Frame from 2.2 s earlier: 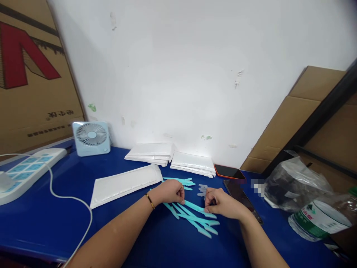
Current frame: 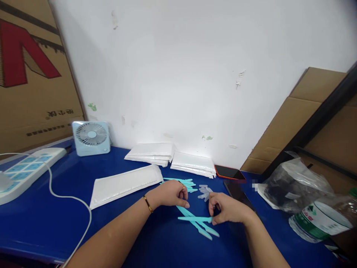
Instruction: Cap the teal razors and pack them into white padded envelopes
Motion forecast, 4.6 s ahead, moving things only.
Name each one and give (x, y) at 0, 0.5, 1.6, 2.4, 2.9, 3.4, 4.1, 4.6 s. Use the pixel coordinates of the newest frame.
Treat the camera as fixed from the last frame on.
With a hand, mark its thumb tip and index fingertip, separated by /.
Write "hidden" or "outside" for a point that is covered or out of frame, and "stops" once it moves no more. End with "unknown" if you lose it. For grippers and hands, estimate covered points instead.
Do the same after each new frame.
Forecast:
teal razor: (197, 219) (191, 195) hidden hidden hidden hidden hidden hidden
teal razor: (199, 222) (199, 222) (198, 218) (182, 186) hidden hidden hidden hidden
teal razor: (193, 222) (193, 222) (193, 222) (193, 222) (194, 209) (191, 198) (188, 178) hidden
clear razor cap: (214, 220) (204, 198) (219, 188) hidden hidden hidden hidden hidden
clear razor cap: (215, 233) (215, 233) (214, 224) (214, 183) hidden hidden hidden hidden
clear razor cap: (208, 235) (208, 235) (208, 235) (208, 235) (207, 206) (204, 200) (210, 178) (208, 188)
left hand: (189, 208)/(186, 201) (186, 193)/(183, 195) (185, 215)/(183, 212) (178, 190)/(177, 185) (188, 215)/(186, 205) (182, 196)/(181, 198) (182, 178)/(182, 179) (184, 194)/(183, 188)
right hand: (214, 225)/(212, 217) (203, 198)/(206, 200) (217, 189)/(215, 190) (216, 182)/(214, 183) (236, 180)/(233, 178) (205, 200)/(203, 201) (212, 181)/(210, 177) (208, 189)/(205, 187)

